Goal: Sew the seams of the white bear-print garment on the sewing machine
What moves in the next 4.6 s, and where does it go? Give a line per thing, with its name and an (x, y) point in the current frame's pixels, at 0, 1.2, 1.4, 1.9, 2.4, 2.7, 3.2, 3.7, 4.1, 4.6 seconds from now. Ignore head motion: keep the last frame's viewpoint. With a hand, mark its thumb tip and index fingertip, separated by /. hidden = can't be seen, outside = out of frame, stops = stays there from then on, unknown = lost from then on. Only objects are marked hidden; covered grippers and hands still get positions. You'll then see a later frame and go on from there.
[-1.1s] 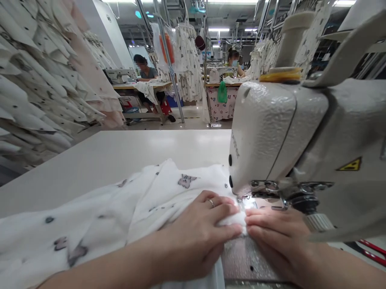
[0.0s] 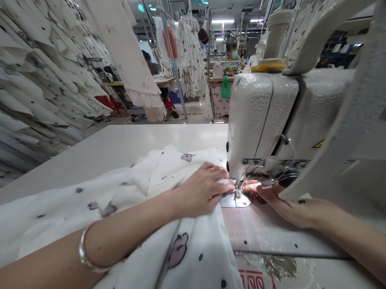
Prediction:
white bear-print garment: (142, 189) outside outside outside outside hidden (123, 230) (127, 231) (129, 240) (121, 252)
left hand: (222, 191)/(237, 191) (211, 181)/(219, 179) (172, 163)/(183, 162) outside outside unknown
right hand: (260, 187)/(255, 202) outside (249, 266)/(264, 286) (294, 257)/(307, 268) (292, 260)/(304, 267) (294, 261)/(309, 271) outside (301, 284)/outside (280, 268)/(277, 275) (314, 285)/outside

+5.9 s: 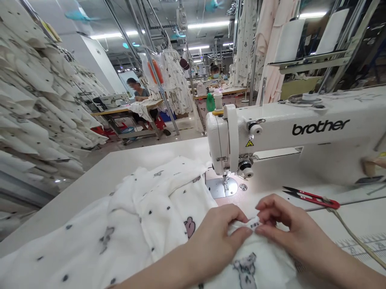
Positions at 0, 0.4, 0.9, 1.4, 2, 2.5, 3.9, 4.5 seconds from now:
white bear-print garment: (154, 229) (153, 228) (145, 232) (148, 223) (158, 196) (154, 207) (162, 190) (157, 217)
left hand: (249, 228)/(248, 231) (247, 231)/(246, 231) (234, 232)/(231, 236) (223, 207)/(225, 211) (220, 191)/(223, 195) (221, 213)/(226, 198) (221, 201)/(224, 193) (223, 227)/(229, 217)
right hand: (258, 226)/(255, 215) (254, 234)/(251, 229) (237, 234)/(244, 234) (233, 204)/(232, 207) (232, 191)/(229, 193) (242, 202)/(234, 202) (236, 187)/(226, 189) (247, 220)/(240, 219)

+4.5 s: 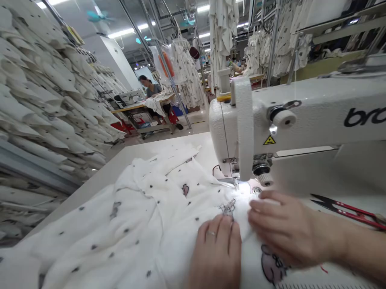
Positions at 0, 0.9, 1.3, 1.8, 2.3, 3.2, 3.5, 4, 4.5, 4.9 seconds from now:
white bear-print garment: (154, 225) (164, 203) (160, 206) (161, 203) (161, 200) (149, 219) (150, 226) (154, 212) (159, 204) (158, 202)
left hand: (230, 244)/(239, 230) (238, 214)/(233, 217) (236, 215)/(244, 205) (230, 215)/(242, 206) (227, 214)/(238, 200) (214, 204)/(225, 194) (227, 222)/(234, 223) (232, 236)/(238, 228) (227, 244)/(240, 230) (228, 240)/(238, 226)
right hand: (263, 239)/(253, 235) (243, 250)/(245, 255) (256, 214)/(244, 212) (257, 212)/(245, 215) (251, 197)/(245, 206) (244, 196)/(241, 199) (245, 198)/(245, 201) (246, 199)/(247, 202) (248, 197)/(244, 198) (256, 207)/(246, 208)

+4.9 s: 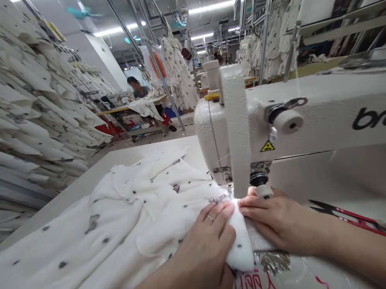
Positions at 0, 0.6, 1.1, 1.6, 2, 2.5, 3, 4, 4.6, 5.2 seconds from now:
white bear-print garment: (139, 221) (136, 214) (138, 211) (139, 214) (137, 208) (135, 198) (113, 214) hidden hidden hidden
left hand: (223, 261)/(234, 242) (223, 238)/(235, 206) (224, 219)/(232, 216) (237, 239)/(240, 235) (228, 239)/(238, 233) (223, 206)/(231, 201) (219, 205)/(226, 204) unknown
right hand: (254, 220)/(242, 220) (249, 203)/(246, 212) (260, 259)/(239, 252) (263, 243)/(249, 252) (250, 236)/(239, 243) (244, 212)/(232, 207) (244, 215)/(233, 208) unknown

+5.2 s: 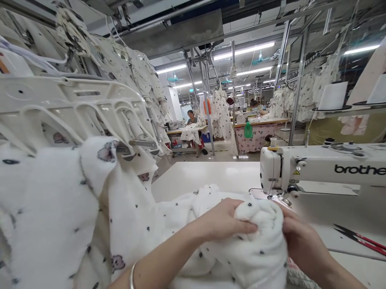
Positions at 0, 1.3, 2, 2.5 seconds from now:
white bear-print garment: (196, 213) (199, 217) (208, 217) (208, 218)
left hand: (258, 234)/(261, 223) (241, 209)/(241, 206) (249, 236)/(254, 243) (248, 229)/(256, 231)
right hand: (272, 221)/(261, 208) (277, 227)/(261, 213) (275, 231)/(281, 237) (270, 230)/(272, 238)

